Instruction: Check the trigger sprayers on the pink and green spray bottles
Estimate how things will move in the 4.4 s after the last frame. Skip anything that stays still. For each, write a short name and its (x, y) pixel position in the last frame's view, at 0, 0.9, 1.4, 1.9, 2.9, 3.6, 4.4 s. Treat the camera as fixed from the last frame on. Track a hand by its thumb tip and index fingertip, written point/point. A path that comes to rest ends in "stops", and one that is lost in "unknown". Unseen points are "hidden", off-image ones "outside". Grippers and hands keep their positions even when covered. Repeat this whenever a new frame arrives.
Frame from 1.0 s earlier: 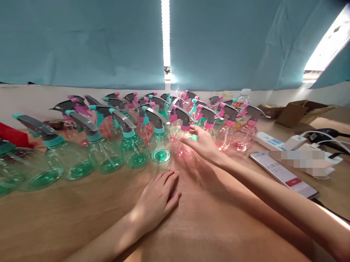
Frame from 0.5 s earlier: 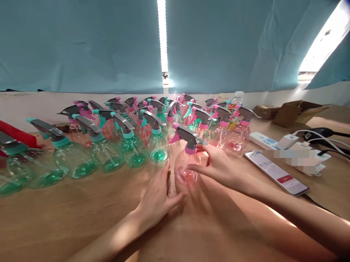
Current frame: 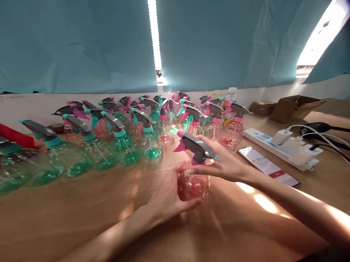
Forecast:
pink spray bottle with gray and pink trigger: (195, 170) (199, 155) stops
left hand: (203, 202)/(192, 165) (182, 192)/(181, 168) (179, 191)/(180, 168) stops
right hand: (188, 172)/(184, 146) (186, 144)/(188, 146) (191, 144)/(190, 147) (186, 146)/(180, 138) (186, 148)/(183, 132) (186, 149)/(182, 131) (188, 145)/(186, 145)

